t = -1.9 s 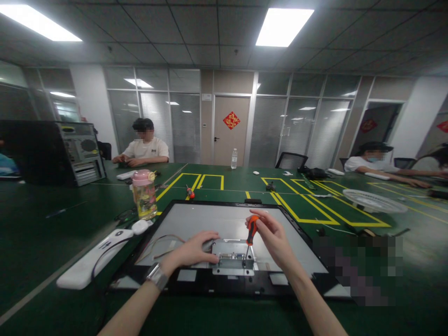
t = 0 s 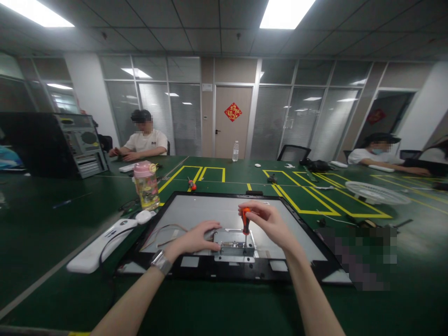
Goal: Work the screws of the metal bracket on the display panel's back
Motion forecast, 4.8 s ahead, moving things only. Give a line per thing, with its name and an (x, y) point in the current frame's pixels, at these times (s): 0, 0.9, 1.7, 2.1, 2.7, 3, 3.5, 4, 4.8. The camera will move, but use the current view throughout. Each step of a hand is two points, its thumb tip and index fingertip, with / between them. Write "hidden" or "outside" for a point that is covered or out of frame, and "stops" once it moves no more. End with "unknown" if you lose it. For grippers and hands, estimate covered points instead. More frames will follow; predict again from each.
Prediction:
right hand: (242, 222)/(234, 217) (245, 224)/(244, 218) (248, 220)/(243, 220) (248, 221)/(244, 220) (250, 220)/(242, 216) (249, 219)/(242, 214) stops

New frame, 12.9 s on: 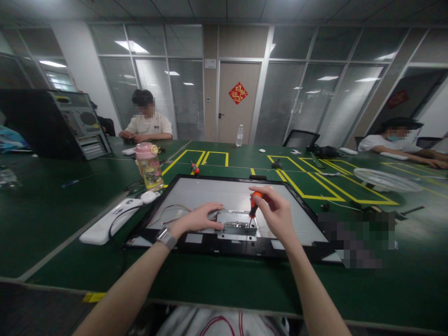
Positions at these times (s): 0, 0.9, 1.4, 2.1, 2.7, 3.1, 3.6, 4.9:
orange and black screwdriver: (253, 211) (255, 211) (258, 211) (254, 208) (255, 211) (255, 209) (253, 203) (238, 205)
right hand: (251, 206)/(247, 200) (256, 203)/(250, 202) (253, 203)/(251, 199) (254, 204)/(248, 194) (253, 204)/(250, 205) (258, 199)/(250, 199) (244, 214)/(244, 192) (231, 214)/(237, 196)

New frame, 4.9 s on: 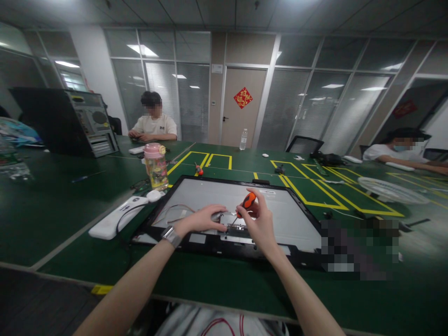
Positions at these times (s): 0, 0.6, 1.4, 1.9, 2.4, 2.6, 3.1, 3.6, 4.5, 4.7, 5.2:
left hand: (222, 241)/(223, 220) (221, 240)/(224, 220) (222, 236)/(224, 220) (220, 221)/(222, 223) stops
right hand: (236, 217)/(242, 199) (235, 216)/(241, 195) (248, 209)/(242, 198) (250, 208)/(243, 202) (250, 208)/(242, 200) (246, 211)/(240, 200) (245, 211)/(242, 202) (246, 211)/(243, 202) (249, 209)/(241, 204) (246, 211)/(240, 205) (244, 212)/(241, 197)

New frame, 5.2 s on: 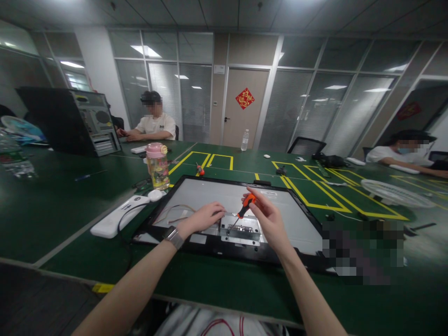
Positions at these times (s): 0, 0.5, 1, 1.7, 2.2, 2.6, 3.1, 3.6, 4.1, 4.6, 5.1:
orange and black screwdriver: (243, 211) (244, 211) (245, 212) (244, 213) (248, 209) (262, 210) stops
right hand: (245, 213)/(243, 198) (248, 211)/(245, 197) (247, 211)/(247, 204) (250, 210)/(243, 204) (249, 211)/(251, 195) (259, 208)/(260, 198) (251, 211)/(250, 201) (254, 210)/(253, 201) (255, 210)/(255, 201) (254, 209)/(255, 199) (260, 206)/(254, 202)

